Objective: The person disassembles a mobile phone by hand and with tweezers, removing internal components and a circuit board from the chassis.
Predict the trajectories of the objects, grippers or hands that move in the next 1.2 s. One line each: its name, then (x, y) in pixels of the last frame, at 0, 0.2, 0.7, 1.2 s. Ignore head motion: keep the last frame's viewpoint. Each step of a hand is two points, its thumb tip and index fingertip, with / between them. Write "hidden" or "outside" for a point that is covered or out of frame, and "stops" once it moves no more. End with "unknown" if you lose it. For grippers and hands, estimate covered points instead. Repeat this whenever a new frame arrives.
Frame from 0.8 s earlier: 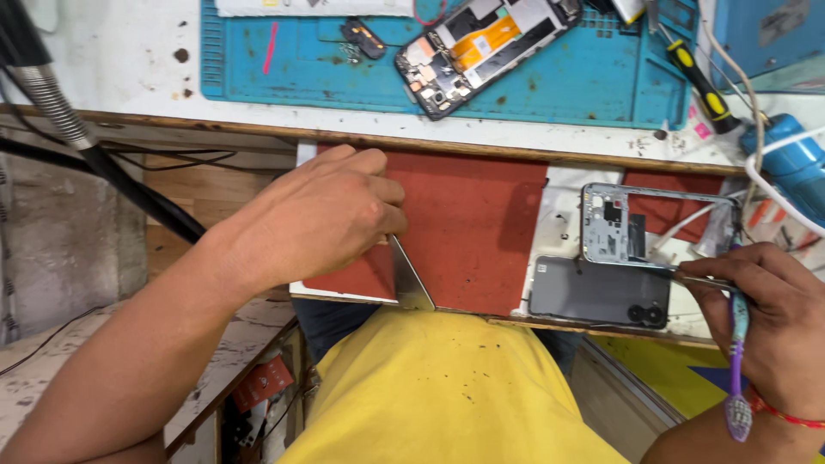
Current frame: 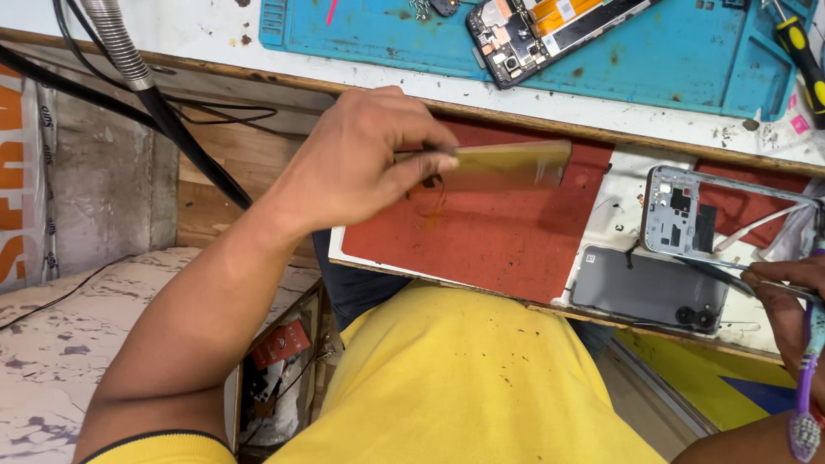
phone display panel with silver back: (492, 168) (483, 174) (492, 176) (520, 173)
gray phone midframe: (724, 222) (715, 224) (715, 222) (697, 246)
purple toothbrush and metal tweezers: (812, 342) (796, 335) (771, 283) (690, 257)
left hand: (452, 158)/(451, 146) (453, 156)/(452, 147) (468, 159)/(464, 149) (500, 195)/(508, 186)
right hand: (751, 276)/(756, 275) (755, 280)/(757, 278) (741, 264)/(767, 234) (727, 267)/(740, 231)

